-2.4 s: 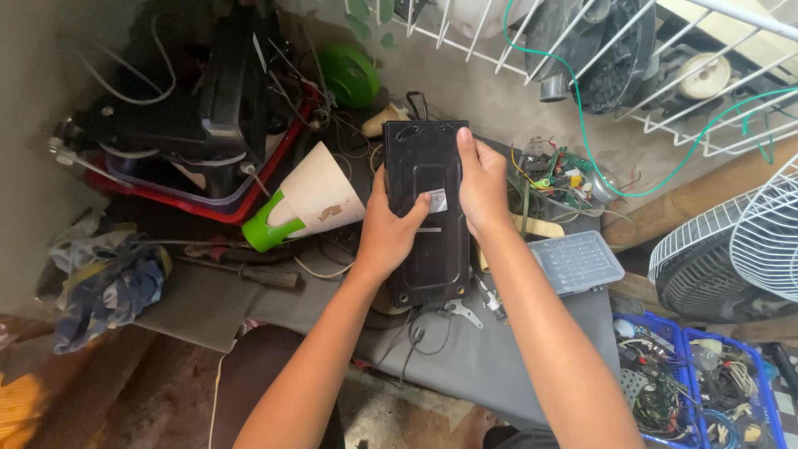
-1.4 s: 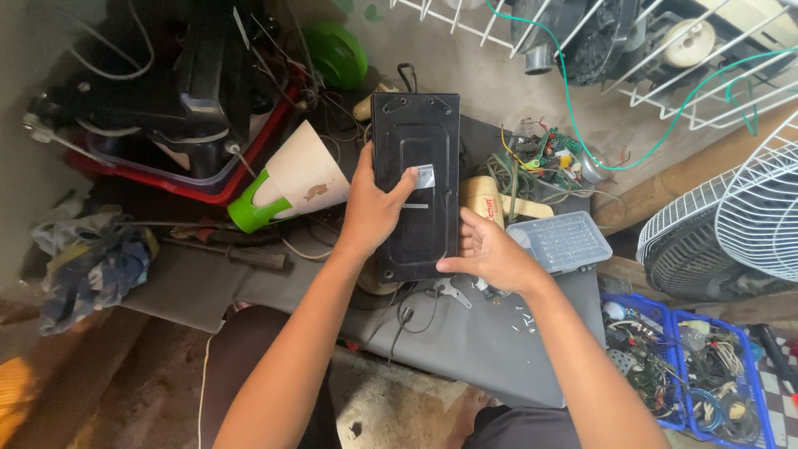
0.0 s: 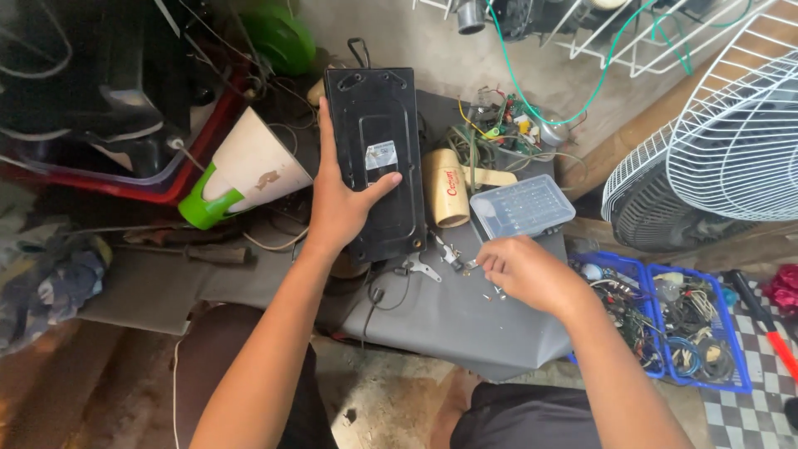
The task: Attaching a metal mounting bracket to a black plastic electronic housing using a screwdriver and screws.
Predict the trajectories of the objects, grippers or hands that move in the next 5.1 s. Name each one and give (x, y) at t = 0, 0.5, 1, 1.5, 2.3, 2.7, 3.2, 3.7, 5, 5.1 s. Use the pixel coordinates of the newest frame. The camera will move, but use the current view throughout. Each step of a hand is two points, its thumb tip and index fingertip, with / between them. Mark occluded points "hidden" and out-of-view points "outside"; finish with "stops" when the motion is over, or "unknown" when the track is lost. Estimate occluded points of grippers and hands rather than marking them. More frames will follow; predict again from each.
small metal screw: hidden hidden (456, 261) (419, 243) stops
right hand: (491, 275)/(482, 272) (496, 280)/(483, 277) (469, 263)/(461, 265) (425, 245)/(423, 241) (418, 246)/(414, 245) (420, 246)/(417, 245) (421, 243)/(416, 241) (419, 246)/(415, 244) (435, 244)/(429, 235) (424, 247)/(416, 243)

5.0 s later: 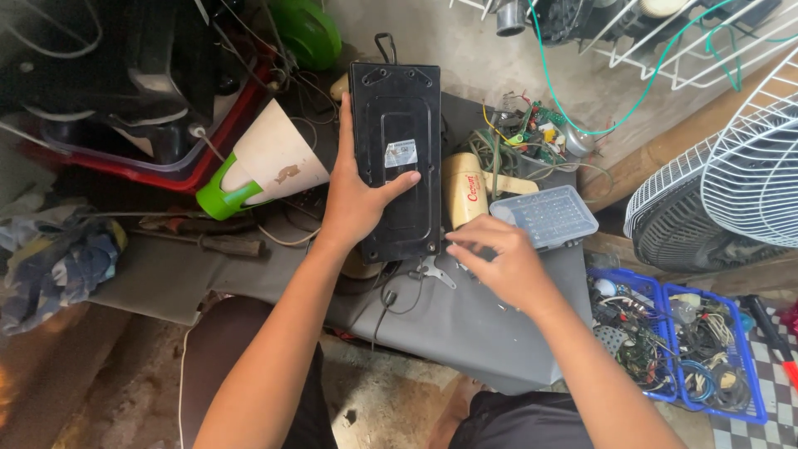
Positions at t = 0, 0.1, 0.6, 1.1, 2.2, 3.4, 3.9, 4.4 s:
right hand: (452, 249)/(447, 240) (442, 251)/(433, 246) (434, 250)/(434, 246) (436, 252)/(434, 250) (436, 251)/(434, 248) (435, 251)/(435, 248) (448, 243)/(442, 241) (455, 259)/(462, 246)

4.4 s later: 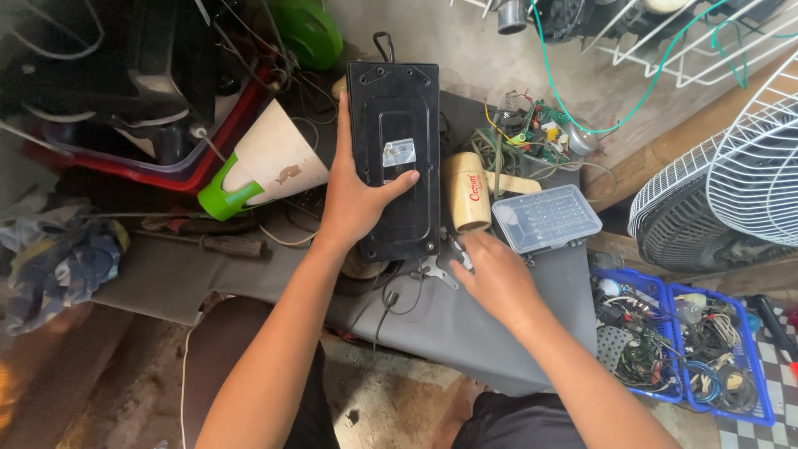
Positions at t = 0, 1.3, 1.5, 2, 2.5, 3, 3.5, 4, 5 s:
black and white screwdriver: (461, 254) (488, 243) (489, 242) (471, 254) (458, 254) (446, 250) (456, 252) (455, 262) (452, 247)
right hand: (456, 259)/(463, 246) (504, 241)/(500, 236) (503, 242)/(500, 235) (474, 264)/(478, 248) (460, 268)/(456, 263) (465, 265)/(450, 250) (463, 261)/(455, 238) (446, 266)/(456, 254) (471, 258)/(458, 250)

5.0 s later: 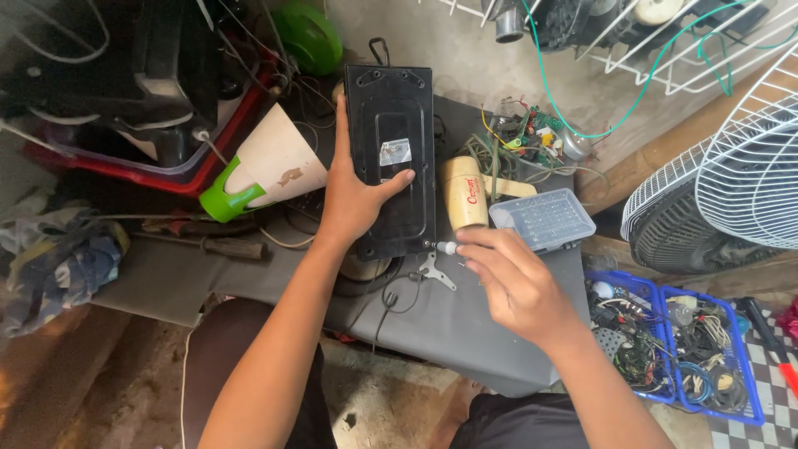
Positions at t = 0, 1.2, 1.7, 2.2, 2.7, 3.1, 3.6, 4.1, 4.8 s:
right hand: (470, 259)/(457, 251) (459, 268)/(448, 251) (465, 266)/(445, 240) (461, 270)/(446, 236) (449, 271)/(459, 261) (456, 269)/(446, 268) (452, 271)/(442, 250) (459, 263)/(450, 261) (462, 262)/(454, 258)

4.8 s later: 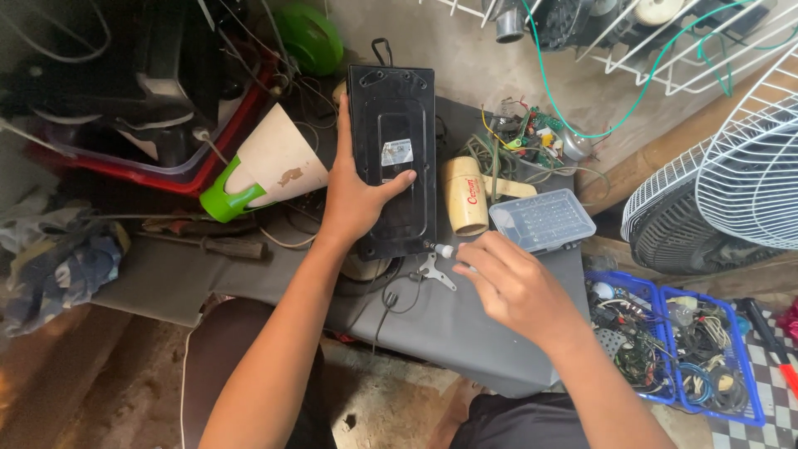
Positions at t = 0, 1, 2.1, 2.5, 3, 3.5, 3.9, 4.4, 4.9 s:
black and white screwdriver: (449, 252) (448, 251) (446, 252) (446, 252) (445, 253) (473, 267) (464, 268) (474, 260) (467, 266)

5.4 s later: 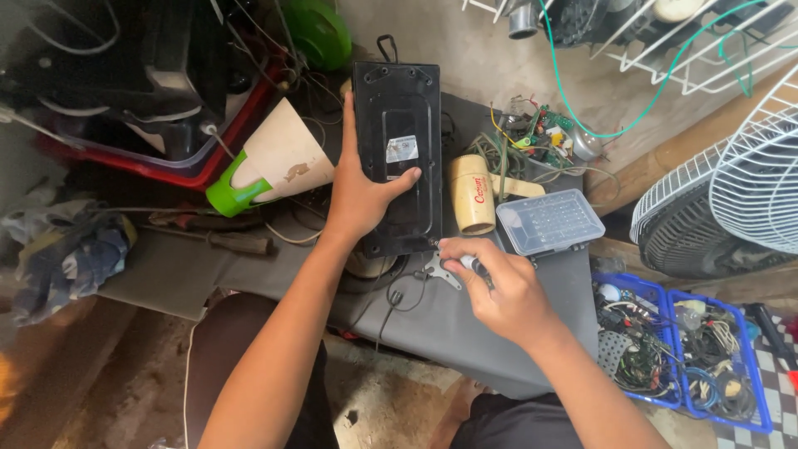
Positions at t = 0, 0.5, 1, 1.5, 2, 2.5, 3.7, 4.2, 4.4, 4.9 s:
black and white screwdriver: (473, 263) (488, 248) (519, 218) (466, 235) (468, 282) (454, 270) stops
small metal screw: hidden hidden hidden hidden hidden hidden (446, 234) (447, 217) (444, 219) (390, 249)
left hand: (416, 168)/(339, 84) (420, 166)/(346, 89) (419, 166)/(343, 87) (412, 158)/(345, 88) (413, 157)/(345, 86) (417, 159)/(355, 89) (362, 132)/(350, 93) (339, 138)/(350, 105) (341, 136)/(350, 104) (346, 136)/(351, 105)
right hand: (448, 260)/(448, 257) (456, 252)/(466, 234) (492, 225)/(529, 200) (454, 249)/(463, 228) (456, 252)/(459, 233) (509, 279)/(502, 276) (450, 241)/(445, 229) (443, 222)/(449, 205) (443, 223)/(444, 205) (395, 252)/(388, 235)

